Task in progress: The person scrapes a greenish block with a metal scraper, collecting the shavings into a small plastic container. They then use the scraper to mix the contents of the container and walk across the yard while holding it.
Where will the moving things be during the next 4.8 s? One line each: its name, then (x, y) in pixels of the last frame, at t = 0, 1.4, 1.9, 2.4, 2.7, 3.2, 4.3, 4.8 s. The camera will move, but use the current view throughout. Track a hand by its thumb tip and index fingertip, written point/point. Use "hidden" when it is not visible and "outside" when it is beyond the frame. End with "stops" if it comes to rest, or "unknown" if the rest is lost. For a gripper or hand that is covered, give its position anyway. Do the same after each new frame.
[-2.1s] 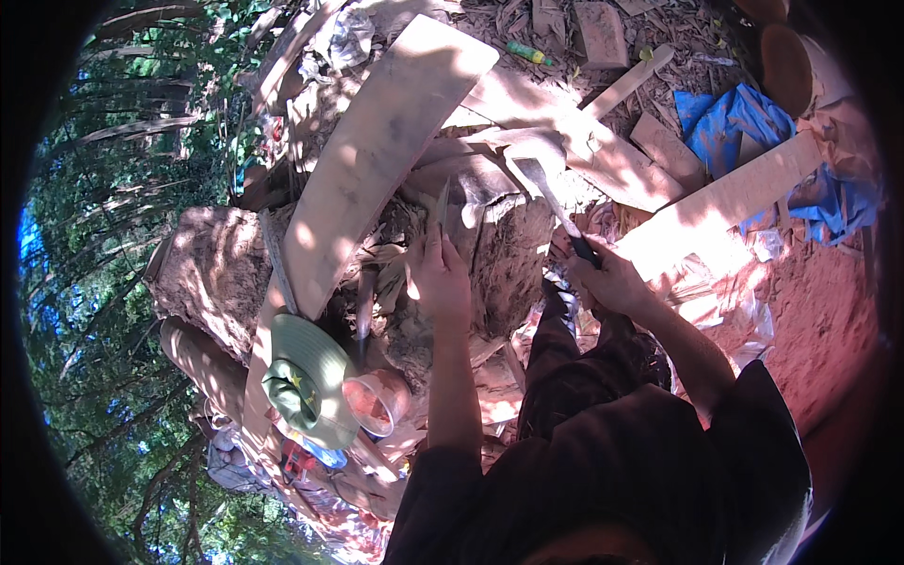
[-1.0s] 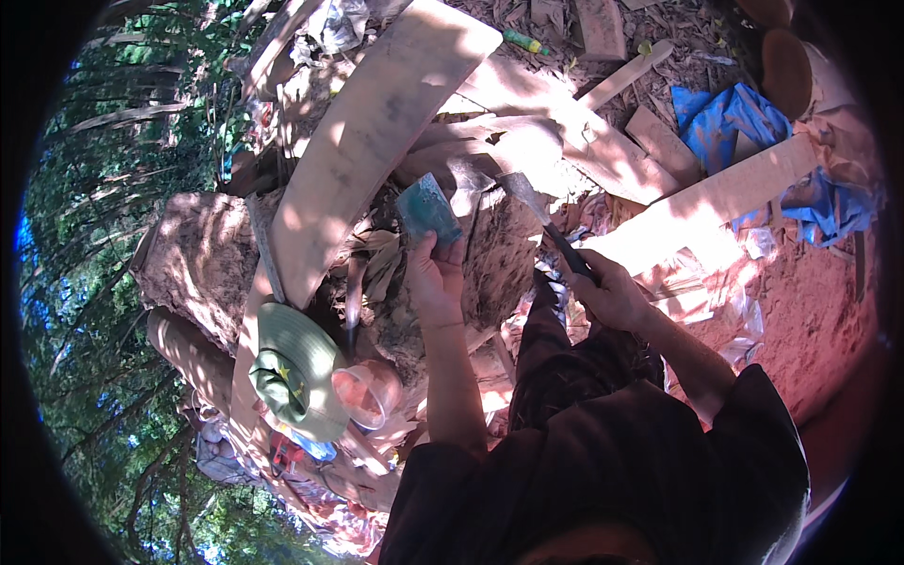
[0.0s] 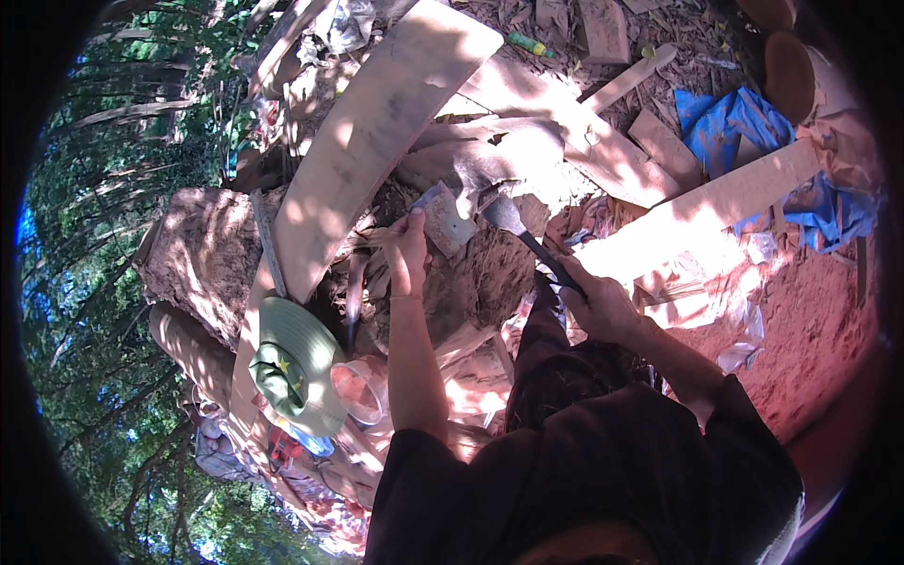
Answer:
flat greenish block: (445, 219) (446, 199) (445, 198) (446, 200) (446, 199) (448, 204) stops
metal scraper with dark handle: (540, 251) (514, 239) (511, 244) (505, 239) (504, 234) (489, 220) (531, 237) (509, 238)
left hand: (414, 212)/(423, 221) (412, 190)/(415, 206) (412, 191)/(415, 207) (414, 191)/(417, 208) (415, 190)/(416, 206) (418, 189)/(419, 206) (411, 198)/(414, 207) (415, 201)/(415, 205)
right hand: (569, 294)/(563, 260) (535, 273)/(526, 239) (529, 272)/(521, 237) (521, 267)/(515, 238) (519, 262)/(513, 235) (509, 251)/(502, 218) (549, 276)/(545, 249) (530, 272)/(524, 247)

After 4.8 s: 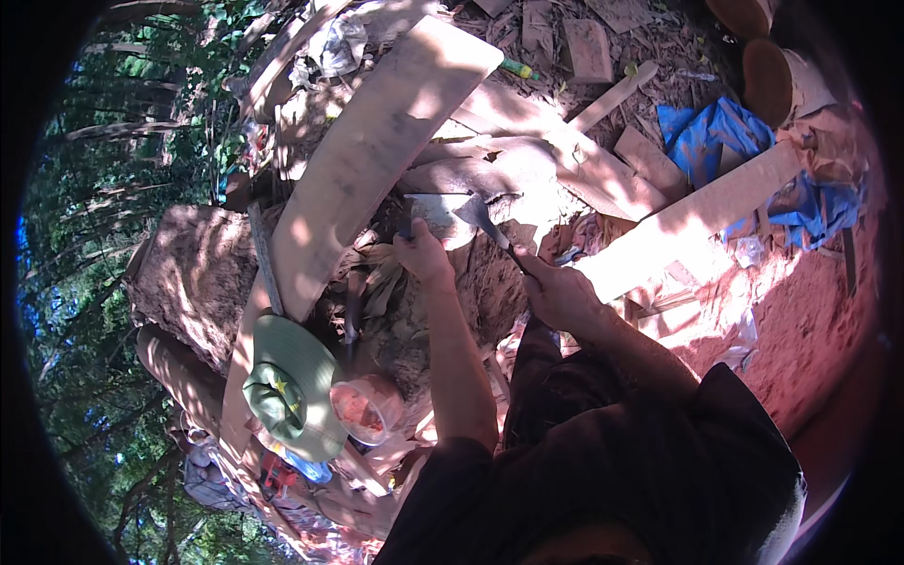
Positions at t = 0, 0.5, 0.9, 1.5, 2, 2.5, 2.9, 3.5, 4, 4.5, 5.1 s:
flat greenish block: (439, 222) (437, 217) (450, 215) (457, 245) (446, 220) (443, 216) (445, 219) (445, 218) (444, 218) (445, 219) (418, 247)
metal scraper with dark handle: (510, 250) (517, 218) (562, 241) (515, 260) (524, 249) (514, 248) (517, 250) (507, 245) (497, 237) (496, 233) (555, 248)
left hand: (414, 218)/(413, 222) (414, 217)/(414, 221) (441, 241)/(438, 231) (449, 279)/(449, 257) (427, 230)/(418, 217) (421, 226)/(414, 208) (424, 228)/(415, 212) (424, 227)/(414, 212) (426, 227)/(414, 212) (428, 225)/(414, 210) (400, 259)/(391, 247)
right hand: (532, 282)/(525, 259) (527, 251)/(525, 224) (570, 276)/(566, 263) (542, 297)/(532, 259) (545, 283)/(537, 248) (532, 275)/(523, 251) (535, 281)/(528, 249) (525, 280)/(521, 263) (515, 274)/(507, 246) (512, 262)/(503, 229) (569, 277)/(568, 285)

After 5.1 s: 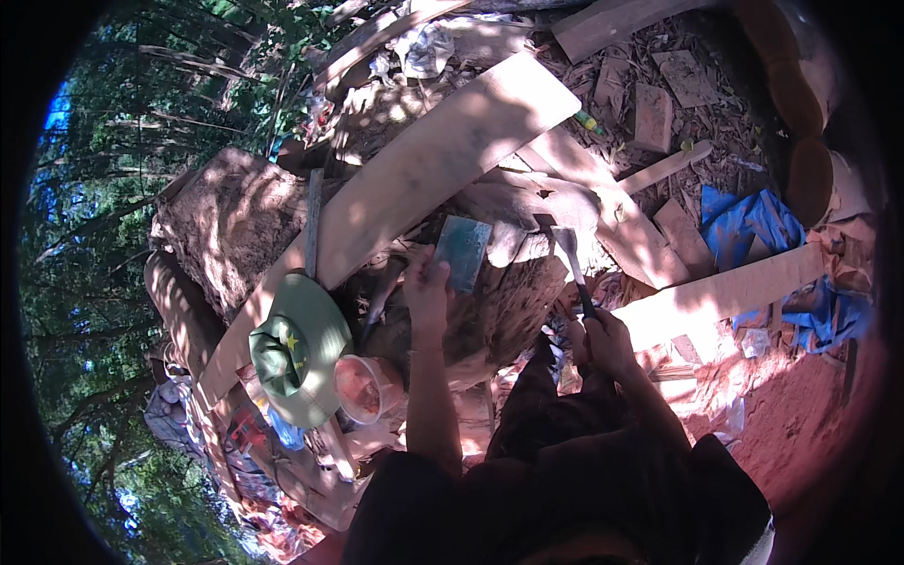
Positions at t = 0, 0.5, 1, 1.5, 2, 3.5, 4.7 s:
flat greenish block: (460, 254) (400, 241) (407, 241) (409, 241) (408, 240) (402, 227) (425, 233)
metal scraper with dark handle: (582, 288) (550, 202) (370, 143) (353, 131) (350, 141) (421, 74) (375, 127)
left hand: (441, 260)/(436, 247) (387, 251)/(391, 254) (397, 249)/(399, 253) (399, 248)/(402, 253) (398, 248)/(401, 252) (400, 253)/(395, 245) (408, 229)/(416, 229)
right hand: (587, 317)/(585, 325) (512, 233)/(504, 216) (363, 178)/(373, 166) (356, 181)/(368, 170) (362, 182)/(368, 167) (402, 112)/(408, 98) (381, 178)/(380, 166)

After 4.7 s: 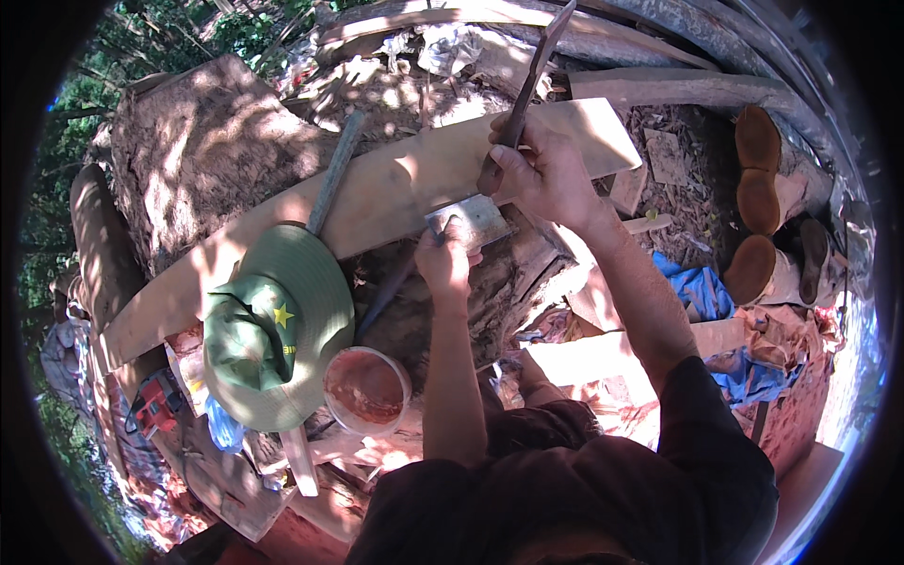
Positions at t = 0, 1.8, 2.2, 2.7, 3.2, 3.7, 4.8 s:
flat greenish block: (469, 226) (467, 225) (462, 221) (454, 221) stops
metal scraper with dark handle: (523, 102) (501, 107) (518, 94) (500, 111) (524, 94) (509, 114) (525, 285)
left hand: (454, 217)/(456, 218) (451, 218)/(456, 217) (448, 223)/(451, 220) (442, 223)/(447, 219) stops
right hand: (503, 153)/(500, 141) (487, 145)/(490, 130) (499, 138)/(500, 130) (490, 153)/(492, 142) (496, 150)/(499, 136) (496, 157)/(500, 145) (526, 278)/(516, 293)

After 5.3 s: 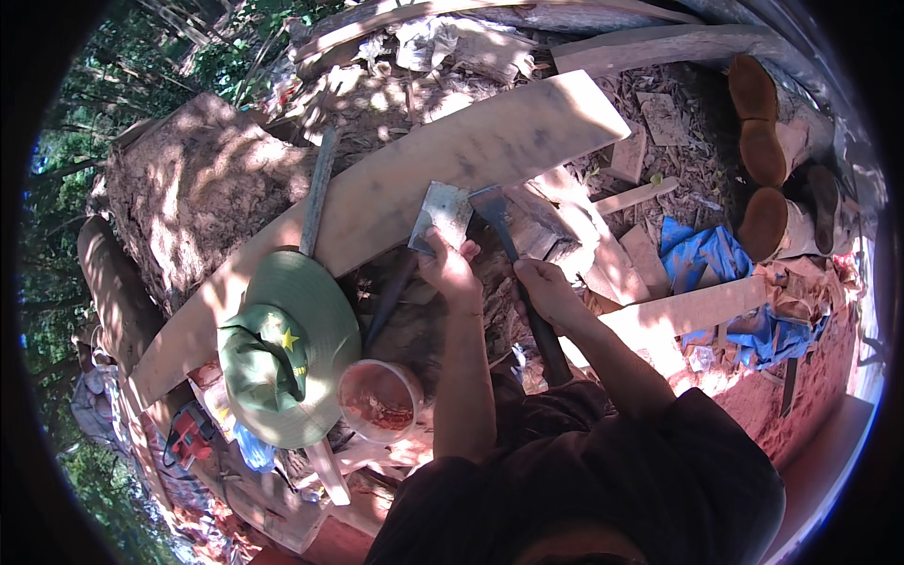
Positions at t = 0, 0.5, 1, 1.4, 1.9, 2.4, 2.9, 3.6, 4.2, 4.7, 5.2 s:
flat greenish block: (441, 219) (441, 220) (443, 220) (444, 220) (444, 220) (445, 221) (447, 223) (448, 218) (507, 283) (518, 325) (489, 398)
metal scraper with dark handle: (518, 271) (518, 275) (515, 279) (519, 276) (517, 266) (520, 267) (521, 259) (534, 267) (574, 292) (561, 322) (546, 342)
left hand: (428, 228)/(438, 226) (428, 229)/(441, 225) (430, 231)/(443, 227) (431, 231)/(442, 226) (431, 230)/(444, 226) (434, 232)/(446, 228) (435, 233)/(444, 227) (437, 229)/(448, 222) (497, 297)/(487, 287) (491, 339)/(489, 323) (441, 370)/(451, 365)
right hand: (516, 263)/(507, 277) (516, 268)/(505, 279) (512, 277)/(502, 287) (517, 282)/(521, 276) (515, 281)/(516, 247) (520, 284)/(519, 253) (523, 267)/(521, 241) (530, 263)/(524, 237) (565, 279)/(566, 284) (543, 325)/(543, 328) (551, 336)/(536, 338)

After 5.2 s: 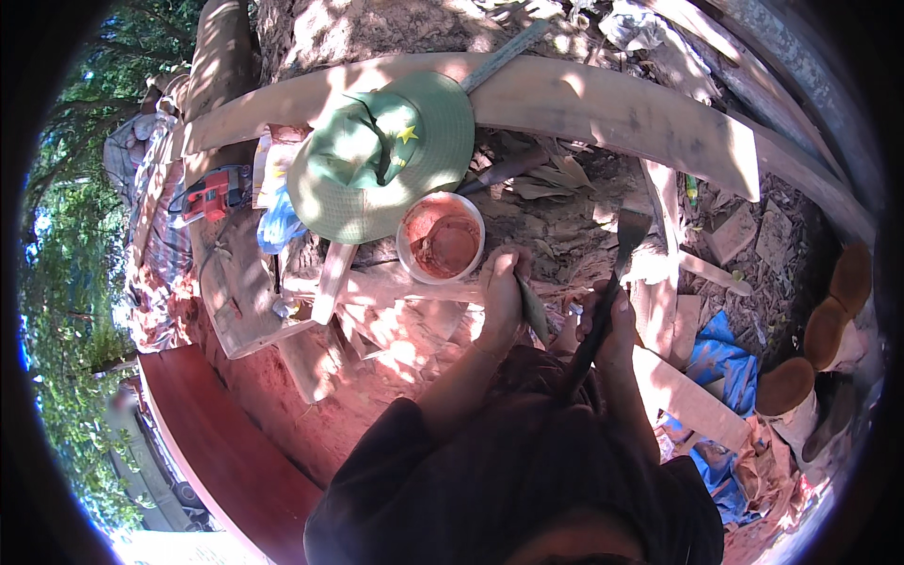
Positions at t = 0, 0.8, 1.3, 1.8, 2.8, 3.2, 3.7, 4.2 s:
flat greenish block: (533, 307) (503, 276) (487, 260) (488, 265) (553, 316) (553, 297) (558, 307) (557, 306)
metal scraper with dark handle: (609, 294) (681, 318) (648, 267) (658, 260) (695, 291) (747, 276) (687, 254) (650, 252)
small plastic container with reddish residue: (441, 237) (545, 232) (538, 216) (542, 221) (573, 210) (554, 205) (562, 213) (566, 212)
left hand: (512, 253)/(523, 256) (512, 252)/(522, 252) (502, 228)/(512, 234) (499, 224)/(520, 226) (571, 258)/(580, 247) (559, 239)/(557, 238) (562, 243)/(558, 240) (560, 248)/(557, 244)
right hand: (617, 291)/(601, 286) (699, 313)/(686, 313) (688, 280)/(671, 261) (688, 289)/(672, 282) (738, 306)/(720, 294) (756, 318)/(747, 287) (708, 288)/(694, 265) (686, 287)/(670, 270)

